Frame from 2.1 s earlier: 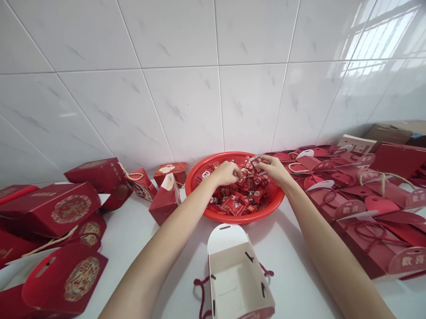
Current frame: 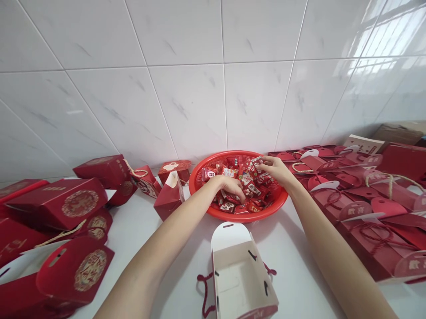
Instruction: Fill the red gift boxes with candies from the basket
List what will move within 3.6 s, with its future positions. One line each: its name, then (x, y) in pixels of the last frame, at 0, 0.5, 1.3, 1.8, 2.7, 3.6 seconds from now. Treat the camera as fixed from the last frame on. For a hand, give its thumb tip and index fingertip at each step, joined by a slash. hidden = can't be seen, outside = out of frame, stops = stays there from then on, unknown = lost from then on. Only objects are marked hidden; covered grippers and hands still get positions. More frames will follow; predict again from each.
left hand: (243, 205)/(239, 198) (244, 209)/(242, 205) (253, 171)/(244, 171) (251, 162)/(246, 163) (255, 170)/(249, 167) (253, 171)/(251, 161)

